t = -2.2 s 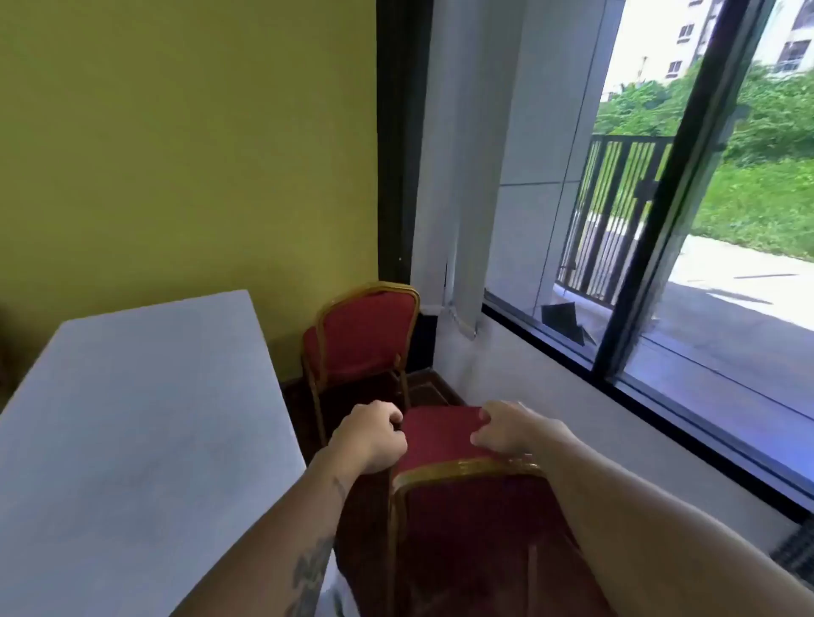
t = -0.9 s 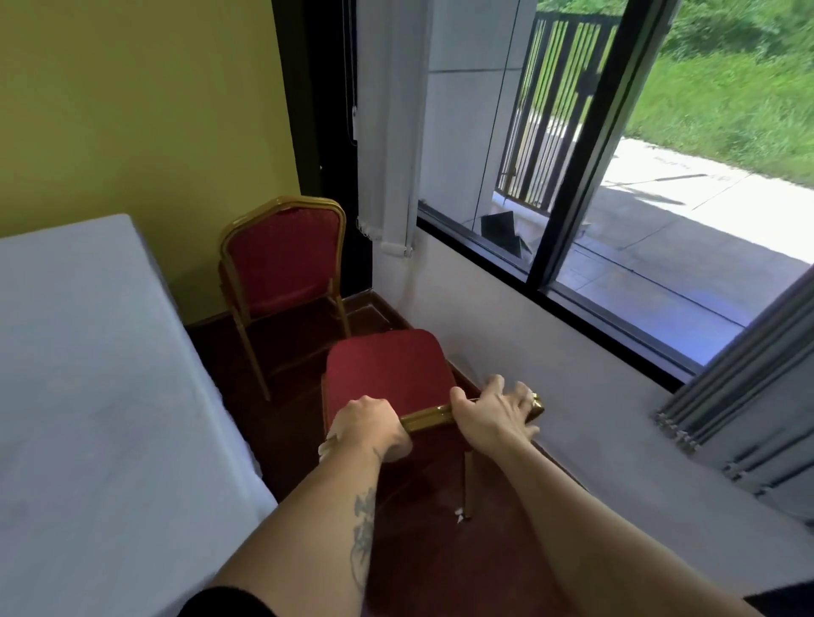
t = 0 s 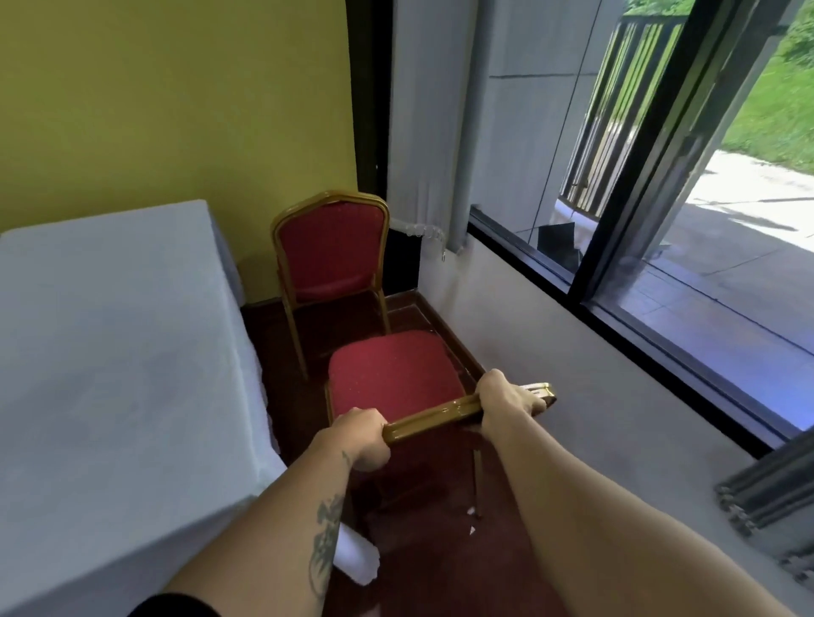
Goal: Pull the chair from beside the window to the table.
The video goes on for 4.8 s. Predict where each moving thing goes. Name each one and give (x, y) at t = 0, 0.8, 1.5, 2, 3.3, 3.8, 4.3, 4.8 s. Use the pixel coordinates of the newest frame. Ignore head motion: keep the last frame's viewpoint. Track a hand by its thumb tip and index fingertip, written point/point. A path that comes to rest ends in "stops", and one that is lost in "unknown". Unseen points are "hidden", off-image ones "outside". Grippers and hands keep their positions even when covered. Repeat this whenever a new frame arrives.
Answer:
red padded chair with gold frame: (413, 407) (436, 375) (394, 387) (377, 366) (331, 331) (321, 331) (309, 328) (324, 278)
left hand: (373, 453)/(389, 461) (456, 417)/(461, 416) (445, 427)/(444, 425) (445, 375)/(430, 375) (394, 326)/(385, 327) (376, 325)/(364, 326) (365, 322)/(347, 331) (334, 226)/(330, 232)
right hand: (483, 389)/(520, 404) (462, 353)/(495, 355) (456, 362)/(472, 347) (426, 321)/(427, 313) (365, 286)/(363, 280) (347, 286)/(342, 282) (329, 289)/(328, 285) (351, 220)/(343, 210)

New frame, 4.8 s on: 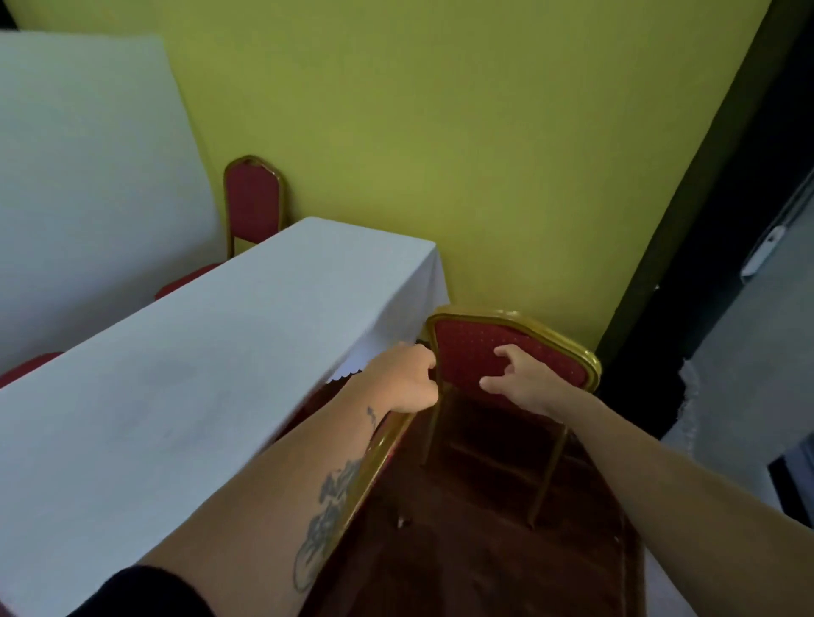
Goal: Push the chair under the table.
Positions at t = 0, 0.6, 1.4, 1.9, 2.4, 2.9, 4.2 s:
red padded chair with gold frame: (496, 388) (527, 350) (517, 354) (524, 371) (538, 374) (534, 373) (474, 354)
left hand: (425, 384)/(426, 383) (495, 330)/(500, 294) (499, 333)/(498, 336) (545, 365)/(541, 369) (586, 377)/(579, 370) (544, 383)/(550, 384) (541, 361)/(529, 351)
right hand: (479, 380)/(494, 351) (556, 344)/(548, 314) (562, 356)/(537, 343) (611, 375)/(589, 370) (645, 379)/(649, 353) (597, 346)/(599, 368) (545, 310)/(548, 311)

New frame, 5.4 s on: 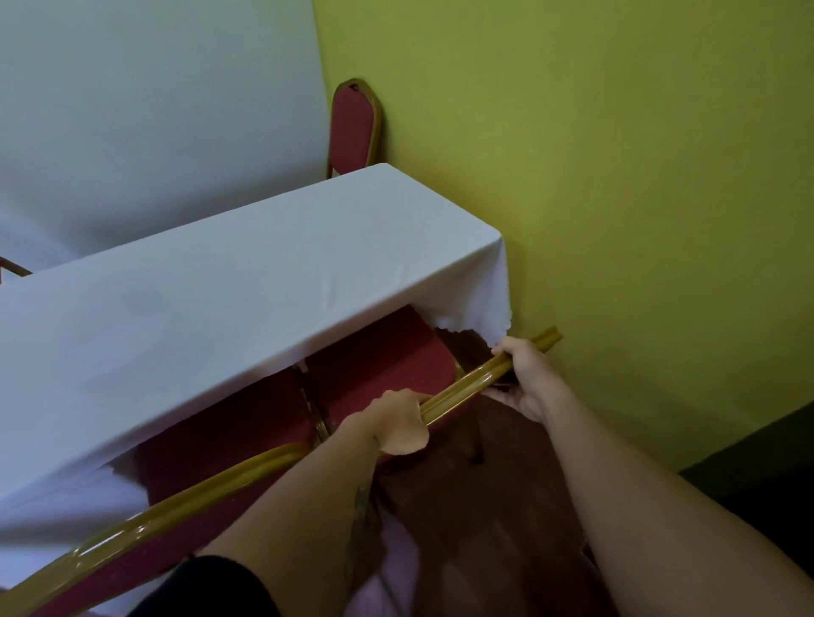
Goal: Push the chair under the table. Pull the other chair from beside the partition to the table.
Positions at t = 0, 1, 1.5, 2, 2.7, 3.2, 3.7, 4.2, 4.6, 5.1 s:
red padded chair with gold frame: (413, 388) (396, 362) (382, 356) stops
red padded chair with white-wrapped legs: (10, 270) (10, 270) (10, 270) (10, 270) (10, 270) (10, 270) outside (16, 254) (57, 261) (61, 269)
left hand: (413, 438)/(440, 397) (399, 399)/(412, 387) (274, 436)/(311, 415) outside outside outside outside outside outside outside
right hand: (489, 353)/(494, 355) (480, 313)/(493, 326) (363, 424)/(373, 395) (68, 396)/(79, 373) outside outside outside outside outside outside

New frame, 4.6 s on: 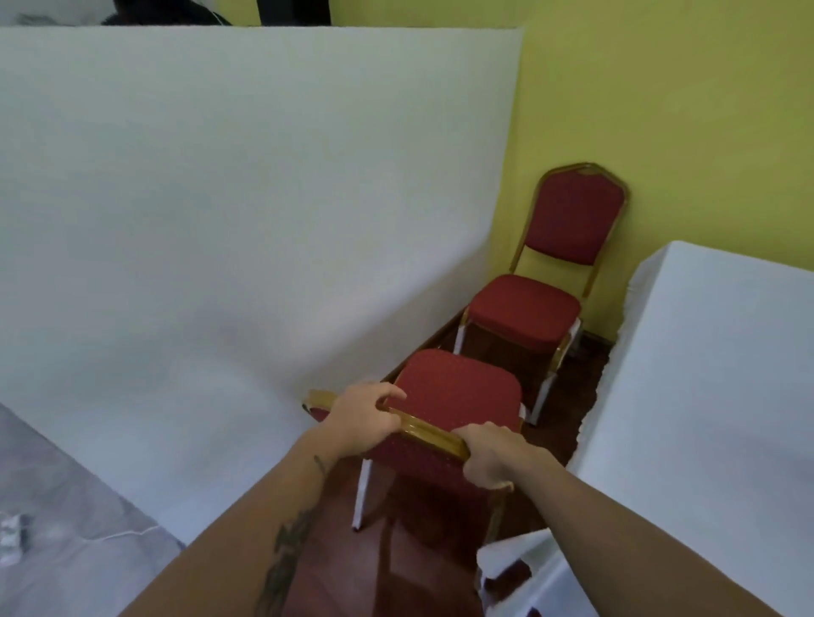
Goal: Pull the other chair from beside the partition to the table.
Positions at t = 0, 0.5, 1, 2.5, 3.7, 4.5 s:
red padded chair with white-wrapped legs: (432, 426) (448, 439) (433, 420) (456, 387) (451, 366) (486, 351)
left hand: (401, 419)/(406, 395) (415, 410)/(335, 427) (366, 368)/(337, 356) (422, 292)/(415, 297) (424, 283)/(435, 278) (487, 269)/(496, 273)
right hand: (469, 464)/(447, 451) (510, 482)/(504, 476) (407, 453)/(412, 444) (401, 394)/(428, 383) (385, 340)/(407, 345) (440, 325)/(459, 334)

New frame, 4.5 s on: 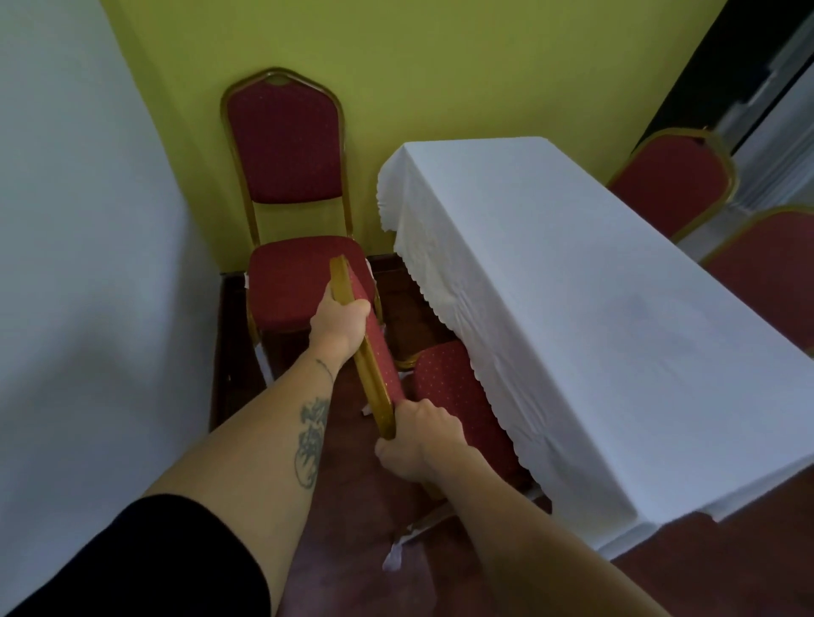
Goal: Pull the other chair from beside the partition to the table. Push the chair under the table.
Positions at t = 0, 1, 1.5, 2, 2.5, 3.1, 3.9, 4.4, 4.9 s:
red padded chair with white-wrapped legs: (413, 401) (440, 392) (402, 293) stops
red padded chair with white-wrapped legs: (299, 229) (299, 229) (299, 229) (299, 229) (303, 198) (304, 220) (282, 224) (262, 239) (287, 249)
left hand: (364, 308)/(362, 299) (367, 269)/(368, 265) (263, 171)/(267, 165) (207, 99)/(214, 99) (235, 72)/(235, 78) (235, 96)/(239, 92) (190, 115)/(194, 109) (168, 147)/(169, 140) (138, 100)/(139, 108)
right hand: (377, 440)/(397, 422) (391, 320)/(402, 314) (313, 194)/(325, 186) (259, 111)/(273, 109) (271, 83)/(295, 100) (247, 69)/(296, 113) (196, 88)/(257, 106) (157, 112)/(212, 112) (135, 160)/(191, 155)

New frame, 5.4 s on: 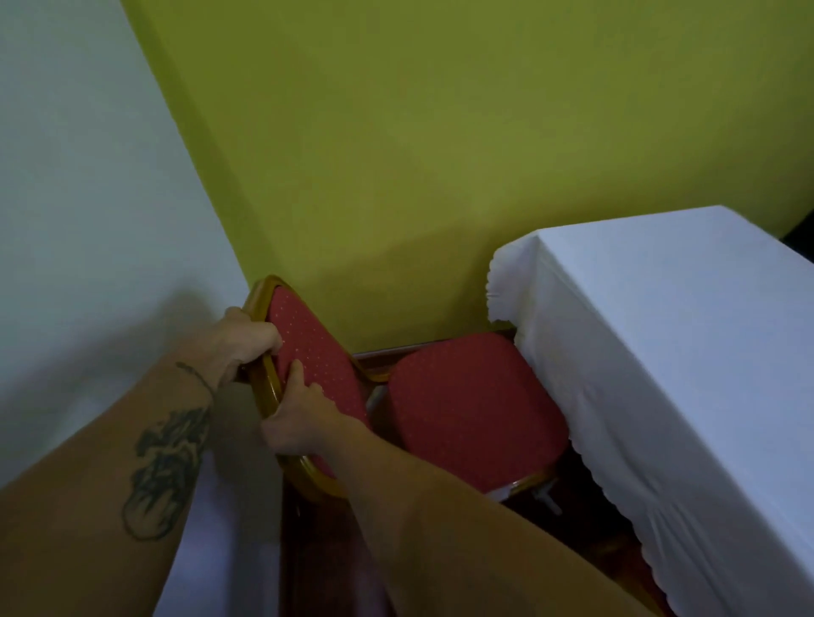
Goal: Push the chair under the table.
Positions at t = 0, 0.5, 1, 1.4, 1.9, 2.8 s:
red padded chair with white-wrapped legs: (388, 407) (410, 411) (460, 418) (488, 408) (510, 403) (522, 413)
left hand: (271, 353)/(258, 337) (292, 362)/(287, 354) (367, 355)/(356, 343) (432, 336)/(429, 326) (502, 324)/(499, 314) (539, 387)/(524, 392)
right hand: (255, 426)/(305, 359) (273, 454)/(330, 385) (337, 455)/(391, 384) (417, 430)/(456, 368) (505, 414)/(518, 362) (620, 579)/(645, 583)

